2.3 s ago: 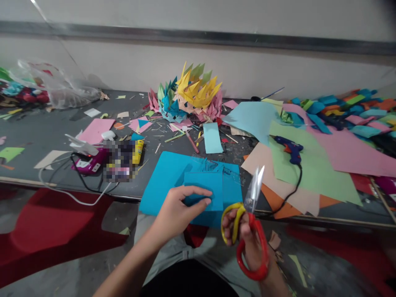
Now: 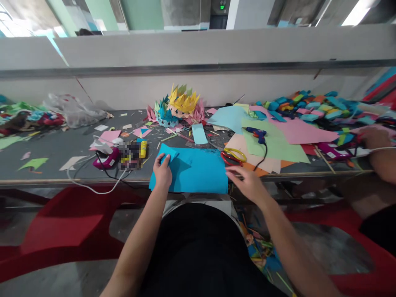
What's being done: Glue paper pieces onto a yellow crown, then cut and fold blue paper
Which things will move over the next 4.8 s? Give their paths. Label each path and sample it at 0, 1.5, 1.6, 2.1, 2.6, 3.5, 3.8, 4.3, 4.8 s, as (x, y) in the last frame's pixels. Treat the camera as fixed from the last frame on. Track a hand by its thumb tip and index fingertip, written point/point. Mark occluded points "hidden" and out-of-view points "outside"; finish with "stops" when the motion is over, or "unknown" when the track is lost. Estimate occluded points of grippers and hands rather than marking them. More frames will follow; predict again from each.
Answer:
small blue paper square: (169, 154) (167, 154) (167, 154) (167, 153) (180, 157) (191, 154) (190, 155) (191, 156) (187, 154)
left hand: (170, 154)/(164, 154) (170, 154)/(163, 155) (169, 153)/(163, 155) (171, 153)/(165, 156) (184, 160)/(180, 157) (193, 159)/(196, 153) (194, 159)/(196, 154) (194, 159)/(196, 155) (193, 156)/(191, 160)
right hand: (228, 174)/(224, 169) (259, 219)/(257, 224) (249, 208)/(243, 210) (218, 204)/(217, 208) (219, 172)/(212, 169) (196, 143)/(196, 151) (195, 142)/(197, 151) (200, 141)/(196, 147) (194, 144)/(192, 150)

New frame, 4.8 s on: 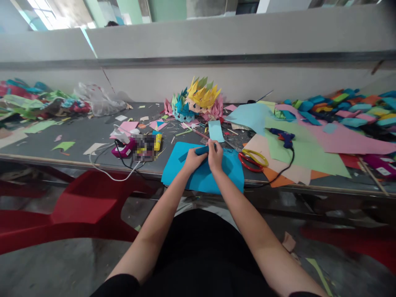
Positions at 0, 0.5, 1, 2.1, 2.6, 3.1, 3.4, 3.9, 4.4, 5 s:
small blue paper square: (202, 150) (202, 150) (201, 149) (203, 170) (205, 167) (204, 155) (206, 153) (208, 154) (212, 148) (207, 151)
left hand: (208, 153)/(205, 157) (210, 152)/(203, 158) (210, 153)/(204, 157) (206, 177)/(206, 172) (210, 170)/(211, 168) (210, 153)/(210, 152) (212, 157)/(213, 155) (210, 156)/(212, 155) (208, 151)/(204, 148) (210, 153)/(210, 152)

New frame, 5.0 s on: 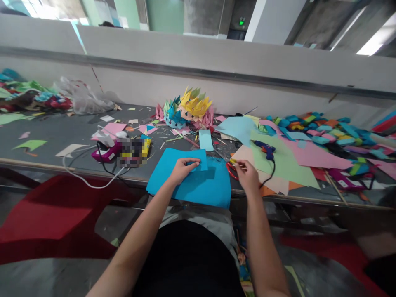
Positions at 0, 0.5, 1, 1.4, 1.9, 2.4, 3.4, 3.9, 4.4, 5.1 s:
red and yellow scissors: (233, 166) (232, 166) (229, 186) (221, 199) (219, 198) (217, 195) (217, 195) (218, 187) (216, 172) (213, 155)
small blue paper square: (197, 160) (195, 159) (195, 151) (196, 155) (196, 158) (194, 158) (196, 161) (194, 159) (194, 158) (196, 167)
right hand: (234, 163)/(232, 163) (233, 168)/(235, 165) (223, 190)/(220, 180) (224, 210)/(208, 197) (220, 197)/(209, 198) (213, 198)/(209, 200) (213, 195)/(209, 201) (213, 187)/(210, 194) unknown

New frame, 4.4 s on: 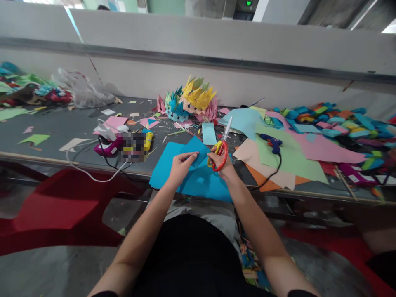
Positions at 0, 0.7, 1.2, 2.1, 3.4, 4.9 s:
red and yellow scissors: (219, 166) (217, 148) (218, 150) hidden (211, 138) (220, 140)
small blue paper square: (196, 151) (199, 160) (196, 152) (202, 150) (187, 134) (198, 140)
left hand: (196, 153)/(198, 151) (202, 158)/(202, 157) (198, 152)/(200, 149) (198, 155)/(196, 146) (188, 132)/(186, 130) (195, 140)/(192, 134)

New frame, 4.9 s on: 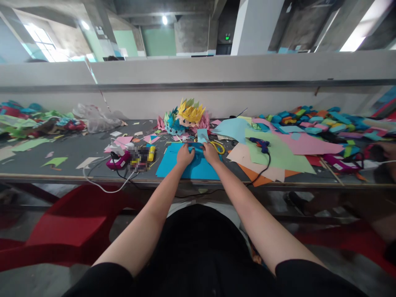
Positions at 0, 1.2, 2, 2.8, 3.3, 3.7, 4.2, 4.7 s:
left hand: (193, 148)/(190, 144) (192, 154)/(192, 152) stops
right hand: (200, 147)/(202, 143) (201, 155)/(198, 154) (204, 157)/(197, 157) stops

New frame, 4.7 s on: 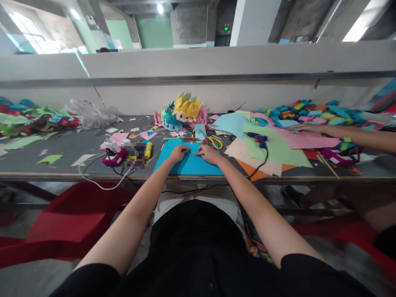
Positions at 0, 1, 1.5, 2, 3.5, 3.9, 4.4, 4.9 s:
small blue paper square: (193, 150) (193, 151) (189, 148) hidden (194, 145) (198, 141) (196, 141) (199, 148)
right hand: (199, 153)/(194, 155) (198, 154)/(197, 152) (200, 172)/(194, 165) (218, 178)/(210, 178) (194, 149)/(193, 148) (195, 142)/(195, 143) (196, 141)/(195, 140) (202, 146)/(206, 150)

